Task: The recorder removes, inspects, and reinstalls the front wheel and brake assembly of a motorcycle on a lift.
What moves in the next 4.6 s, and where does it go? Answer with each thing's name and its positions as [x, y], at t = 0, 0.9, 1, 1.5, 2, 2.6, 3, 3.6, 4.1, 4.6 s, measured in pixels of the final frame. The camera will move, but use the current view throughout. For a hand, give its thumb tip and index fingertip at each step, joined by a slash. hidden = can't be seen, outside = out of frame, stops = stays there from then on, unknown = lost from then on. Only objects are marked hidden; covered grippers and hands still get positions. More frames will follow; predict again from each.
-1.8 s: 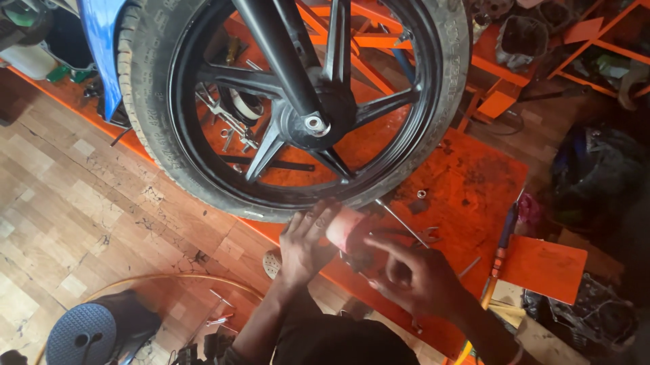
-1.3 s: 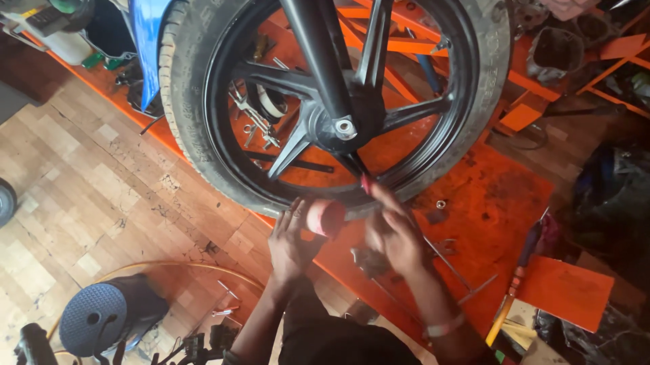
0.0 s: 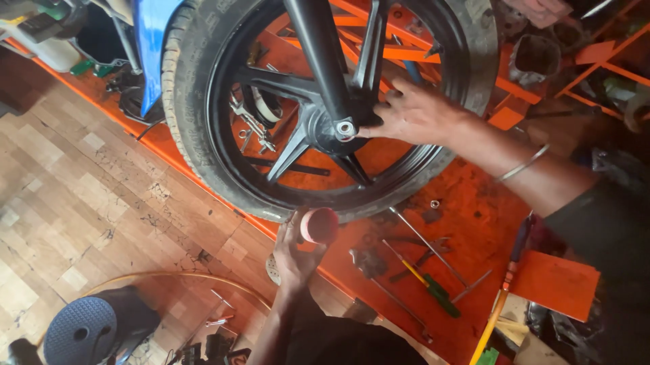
small tub of red grease: [319, 226] [330, 225] [334, 226] [329, 226] [327, 220] [330, 223] [325, 231] [329, 230] stops
left hand: [326, 241]/[302, 205] [335, 243]/[315, 208] [338, 242]/[318, 208] [337, 241]/[317, 209] [336, 234]/[315, 202] [339, 237]/[319, 205] [327, 242]/[310, 213] [337, 244]/[320, 212] [336, 248]/[318, 214] [337, 250]/[318, 217]
right hand: [385, 133]/[353, 129] [361, 159]/[352, 132] [346, 168]/[349, 136] [380, 112]/[343, 122] [391, 130]/[359, 132] [338, 181]/[350, 140] [334, 163]/[354, 133] [389, 119]/[358, 127] [368, 165]/[355, 132] [344, 169]/[348, 132]

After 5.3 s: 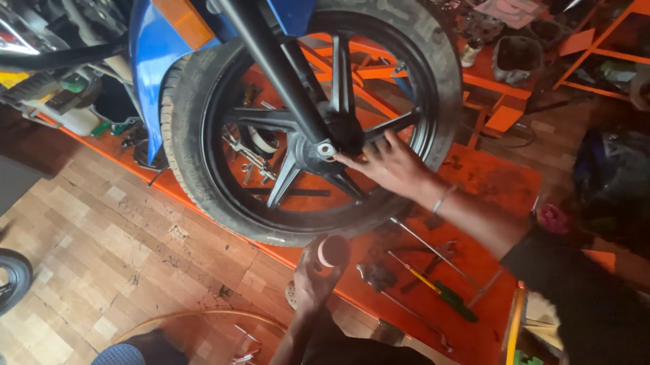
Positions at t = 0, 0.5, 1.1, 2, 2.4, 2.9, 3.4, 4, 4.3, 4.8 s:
small tub of red grease: [333, 251] [323, 248] [469, 220] [453, 219] stops
small metal axle spacer: hidden hidden hidden hidden hidden hidden hidden [359, 218] [352, 148] [348, 152]
left hand: [343, 262]/[321, 235] [336, 258]/[312, 235] [473, 238]/[455, 207] [393, 271]/[391, 263] [345, 293]/[346, 289] [395, 288]/[398, 284] [362, 261]/[364, 260] [357, 219]/[357, 215] [338, 169]/[321, 161] [339, 156]/[288, 143]
right hand: [371, 160]/[341, 145] [367, 258]/[366, 245] [429, 297]/[437, 293] [399, 288]/[390, 274] [400, 308]/[383, 297] [373, 248]/[375, 242] [376, 247]/[379, 241] [368, 220]/[365, 217] [355, 153]/[364, 145] [343, 148]/[360, 136]

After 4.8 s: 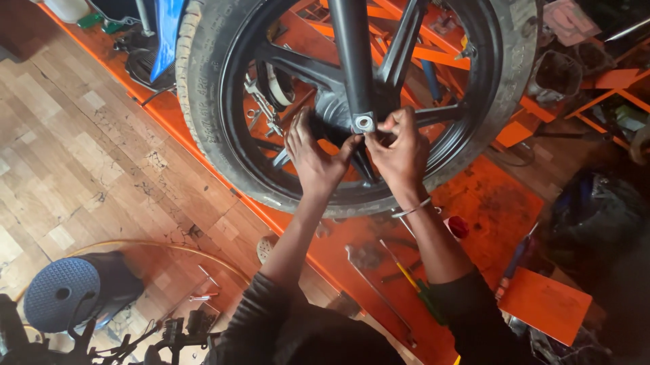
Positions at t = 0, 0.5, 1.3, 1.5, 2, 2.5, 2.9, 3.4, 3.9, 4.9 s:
green-handled screwdriver with bare steel shaft: hidden hidden hidden [429, 302] [411, 226] [377, 144] [373, 138] [369, 140] stops
right hand: [365, 129]/[388, 121] [367, 126]/[392, 116] [415, 270]/[420, 267] [422, 289]/[427, 284] [415, 241]/[414, 224] [379, 171]/[379, 138] [374, 162]/[377, 135] [371, 164]/[373, 138] [370, 168]/[369, 143] [367, 156]/[367, 131]

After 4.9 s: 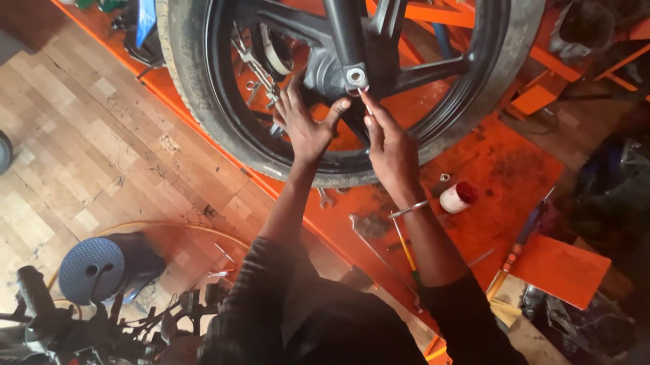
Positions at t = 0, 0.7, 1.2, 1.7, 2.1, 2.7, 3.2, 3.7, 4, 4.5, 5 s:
dirty grey rag: [370, 225] [376, 192] [380, 165] [341, 206] [303, 217] [335, 212] [346, 215] [361, 219] [359, 219] [356, 224] [347, 217]
green-handled screwdriver with bare steel shaft: [366, 101] [408, 190] [421, 207] [436, 228] stops
small metal axle spacer: hidden hidden hidden hidden hidden hidden [368, 232] [384, 214] [388, 217] [385, 239] [388, 227]
left hand: [352, 104]/[299, 71] [369, 206]/[365, 197] [360, 203]/[364, 191] [332, 211]/[339, 208] [311, 206]/[318, 210] [338, 215]/[344, 212] [349, 236]/[368, 230] [370, 219]/[370, 206] [358, 212]/[367, 207] [375, 240]/[382, 226] [354, 222]/[359, 219]
right hand: [367, 117]/[365, 90] [410, 197]/[409, 192] [393, 165]/[395, 157] [358, 202]/[363, 203] [348, 196]/[340, 188] [354, 222]/[357, 211] [369, 242]/[374, 239] [393, 221]/[400, 216] [394, 221]/[400, 213] [385, 237]/[388, 235] [400, 235]/[398, 234]

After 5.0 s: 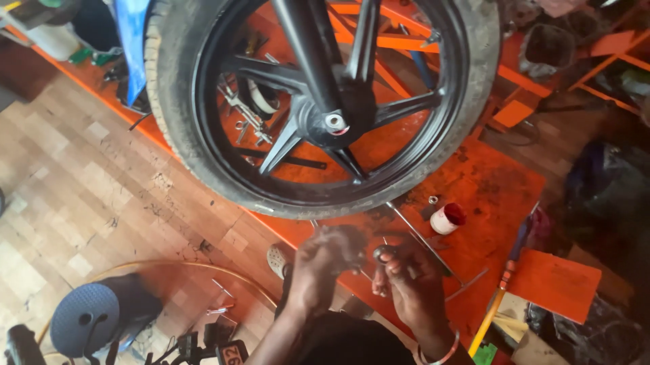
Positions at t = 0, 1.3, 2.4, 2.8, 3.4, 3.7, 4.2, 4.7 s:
dirty grey rag: [341, 246] [348, 248] [347, 249] [342, 231] stops
small metal axle spacer: [382, 253] [375, 254] [369, 253] [368, 210] [354, 122] [357, 123] [356, 131] hidden
left hand: [348, 251]/[353, 248] [354, 248]/[359, 243] [360, 250]/[360, 239] [347, 230]/[347, 219] [341, 130]/[286, 89] [342, 131]/[291, 90] [337, 134]/[290, 94] [338, 132]/[290, 89]
right hand: [395, 262]/[393, 260] [384, 259]/[382, 254] [380, 253]/[376, 245] [369, 220]/[364, 220] [353, 122]/[360, 117] [355, 121]/[363, 117] [356, 124]/[361, 119] [385, 202]/[380, 202]

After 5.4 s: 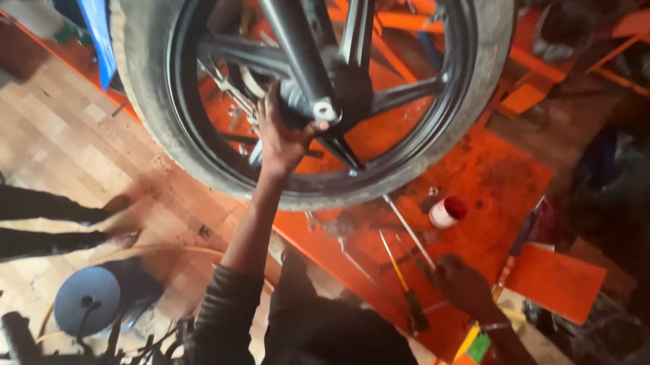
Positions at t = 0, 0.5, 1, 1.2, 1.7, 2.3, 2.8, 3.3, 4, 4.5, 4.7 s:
metal T-handle socket wrench: [417, 243] [433, 271] [423, 262] [470, 235] [442, 251] [372, 173] [372, 176] [368, 176] [355, 175] [348, 183] [351, 173]
right hand: [435, 269]/[440, 265] [448, 329]/[450, 325] [465, 320]/[449, 297] [464, 322]/[461, 285] [409, 250]/[408, 254] [380, 202]/[380, 201] stops

